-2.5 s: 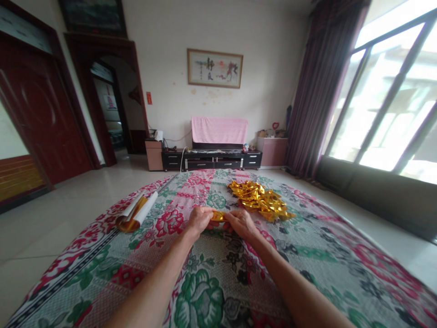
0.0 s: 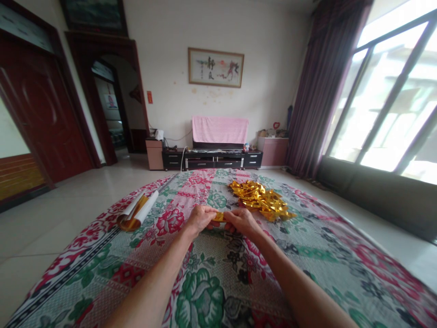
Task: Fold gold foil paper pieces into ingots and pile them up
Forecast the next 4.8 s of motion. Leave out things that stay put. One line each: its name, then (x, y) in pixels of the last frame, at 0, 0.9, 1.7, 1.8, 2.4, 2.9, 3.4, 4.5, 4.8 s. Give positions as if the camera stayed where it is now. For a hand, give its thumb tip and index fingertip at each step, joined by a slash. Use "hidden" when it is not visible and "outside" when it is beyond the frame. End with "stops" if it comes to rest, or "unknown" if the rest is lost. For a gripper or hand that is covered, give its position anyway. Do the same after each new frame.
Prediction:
right hand: (226, 214)/(224, 223) (226, 211)/(223, 219) (225, 213)/(220, 215) stops

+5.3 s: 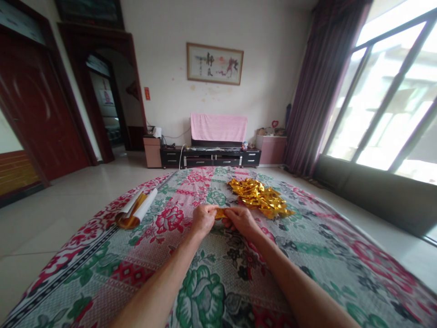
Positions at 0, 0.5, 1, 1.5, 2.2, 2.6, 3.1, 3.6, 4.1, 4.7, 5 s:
folded gold foil paper piece: (220, 213) (220, 213) (221, 213) (222, 212) (220, 204) (222, 199) (222, 207) (222, 212) (224, 206) (224, 209) (222, 214)
left hand: (215, 211)/(219, 206) (215, 211)/(219, 206) (216, 211)/(220, 206) (216, 211)/(220, 206) (216, 201)/(209, 188) (222, 206)/(220, 207) (217, 207)/(219, 207) (217, 210)/(220, 210) (217, 207)/(220, 205) (218, 209)/(221, 210) (217, 210)/(220, 212)
right hand: (226, 212)/(221, 215) (226, 211)/(221, 214) (227, 209)/(221, 215) (229, 209)/(223, 216) (225, 210)/(224, 215) (225, 207)/(223, 211) (229, 205)/(230, 198) (230, 210)/(224, 209) (228, 211)/(229, 202) (231, 210)/(227, 204) (229, 212)/(224, 210)

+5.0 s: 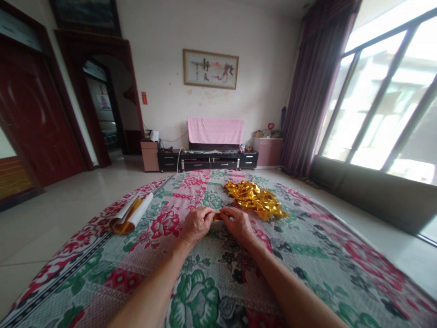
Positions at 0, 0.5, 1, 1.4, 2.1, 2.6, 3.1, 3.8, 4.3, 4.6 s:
left hand: (212, 213)/(215, 215) (211, 214)/(214, 216) (212, 212)/(216, 215) (213, 217)/(218, 212) (215, 219)/(219, 215) (215, 219)/(217, 216) (214, 221)/(217, 220) (214, 222)/(217, 221) (214, 221)/(218, 221) (209, 219)/(211, 214)
right hand: (224, 215)/(219, 212) (225, 218)/(220, 222) (224, 214)/(220, 220) (222, 215)/(217, 214) (222, 216)/(217, 214) (222, 217)/(217, 217) (221, 219)/(217, 219) (219, 220)/(217, 222) (219, 219)/(217, 219) (223, 224)/(221, 215)

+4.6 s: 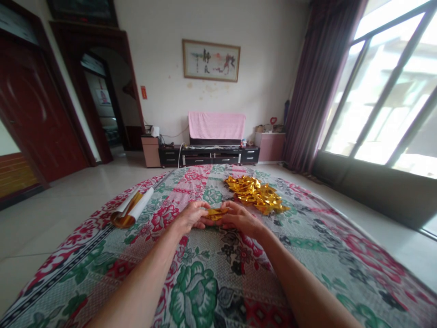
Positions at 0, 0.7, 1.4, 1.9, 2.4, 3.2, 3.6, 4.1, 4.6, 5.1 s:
folded gold foil paper piece: (214, 214) (216, 209) (216, 208) (217, 207) (217, 208) (217, 206) (217, 208) stops
left hand: (209, 213)/(211, 208) (213, 209)/(218, 204) (213, 209)/(217, 206) (213, 208)/(217, 206) (213, 210)/(217, 209) (213, 208)/(216, 206) (213, 204)/(215, 200) (211, 208)/(215, 203) stops
right hand: (223, 217)/(221, 209) (222, 210)/(220, 209) (222, 208)/(217, 208) (222, 209)/(219, 208) (223, 210)/(219, 211) (224, 207)/(220, 203) stops

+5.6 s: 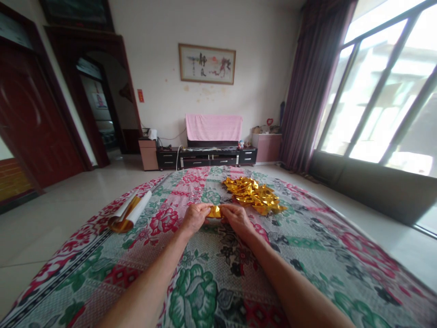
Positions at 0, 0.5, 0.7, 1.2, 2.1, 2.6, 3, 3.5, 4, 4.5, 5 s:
folded gold foil paper piece: (215, 212) (215, 212) (215, 211) (215, 212) (215, 211) (215, 212) (215, 211) (212, 211) (215, 210) (216, 209) (238, 211)
left hand: (210, 209)/(214, 205) (210, 209)/(213, 204) (210, 208)/(213, 204) (210, 208)/(215, 204) (210, 207)/(214, 202) (211, 207)/(215, 202) (208, 205)/(212, 202) (205, 204)/(207, 201) (205, 202)/(206, 200) (208, 211)/(210, 209) (226, 211)/(231, 209)
right hand: (222, 208)/(215, 210) (222, 208)/(215, 208) (222, 208)/(216, 208) (222, 208)/(216, 207) (221, 208)/(216, 209) (222, 208)/(217, 209) (226, 202)/(221, 200) (226, 213)/(219, 208) (227, 212)/(221, 211) (228, 214)/(222, 211) (251, 215)/(245, 213)

